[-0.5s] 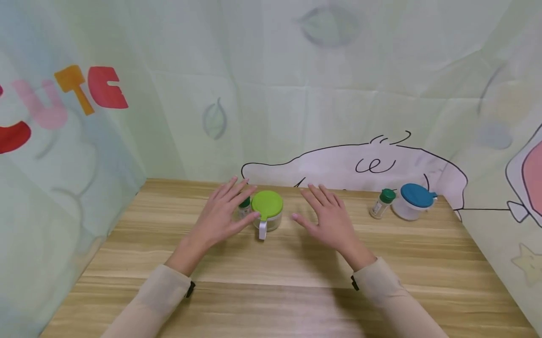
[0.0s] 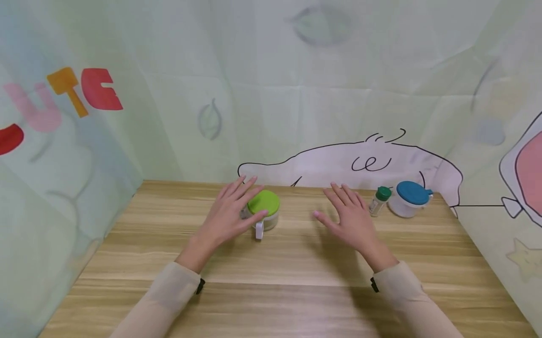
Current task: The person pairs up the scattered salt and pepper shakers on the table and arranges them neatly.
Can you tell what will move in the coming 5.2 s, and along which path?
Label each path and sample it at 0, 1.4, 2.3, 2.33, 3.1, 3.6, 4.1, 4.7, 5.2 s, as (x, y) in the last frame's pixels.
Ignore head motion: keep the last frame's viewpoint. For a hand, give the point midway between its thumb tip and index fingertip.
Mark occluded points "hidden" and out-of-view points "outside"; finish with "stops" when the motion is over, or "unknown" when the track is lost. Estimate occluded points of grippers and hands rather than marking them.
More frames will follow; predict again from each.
left hand: (256, 199) (275, 208) (281, 214) (281, 214) (306, 214) (318, 215) (326, 215) stops
right hand: (309, 201) (359, 195) (389, 193) (390, 193) (392, 192) stops

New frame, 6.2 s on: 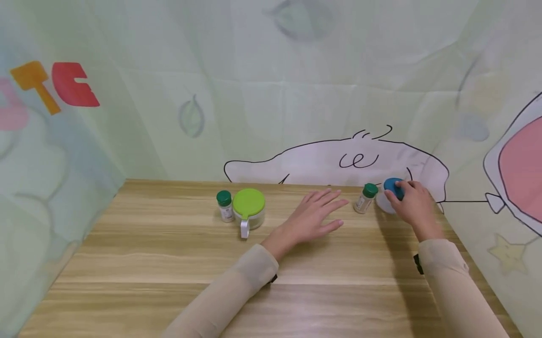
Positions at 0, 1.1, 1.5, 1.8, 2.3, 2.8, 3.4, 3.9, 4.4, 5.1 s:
left hand: (333, 210) (355, 199) (357, 198) (357, 199) (359, 195) (359, 196) (362, 195) (364, 197) (363, 199) (358, 202)

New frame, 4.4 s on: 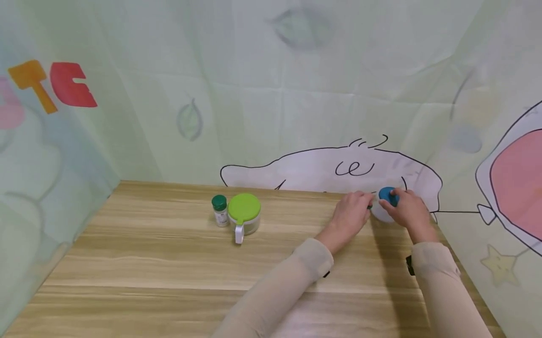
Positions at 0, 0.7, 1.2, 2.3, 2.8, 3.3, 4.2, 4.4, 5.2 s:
small clear shaker with green cap: hidden (360, 210) (345, 211) (308, 211) (298, 214) stops
left hand: (358, 206) (353, 209) (339, 204) (304, 203) (294, 205) (295, 205) (295, 203) (294, 204) (294, 208)

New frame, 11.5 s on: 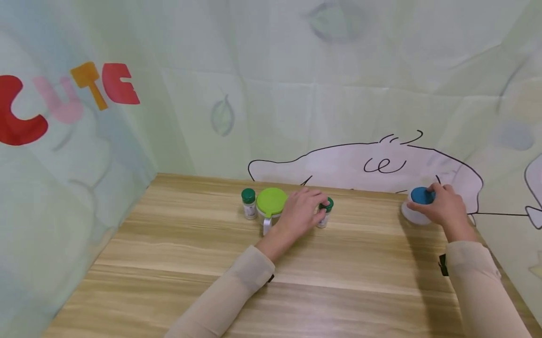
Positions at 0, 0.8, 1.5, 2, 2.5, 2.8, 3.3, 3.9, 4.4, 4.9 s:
white seasoning jar with blue lid: (418, 206) (418, 206) (419, 206) (419, 207) (413, 209) (408, 209) (399, 209) (377, 211) (361, 216) (349, 217)
right hand: (409, 196) (408, 194) (414, 192) (413, 195) (406, 197) (401, 198) (390, 197) (365, 201) (348, 205) (336, 206)

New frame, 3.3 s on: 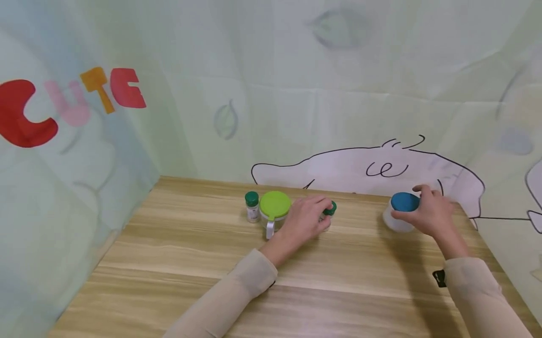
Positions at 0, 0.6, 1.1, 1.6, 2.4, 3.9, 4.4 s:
white seasoning jar with blue lid: (401, 212) (380, 215) (364, 219) (351, 220) stops
right hand: (392, 200) (368, 204) (351, 208) (339, 209) (334, 209) (337, 216) (336, 215)

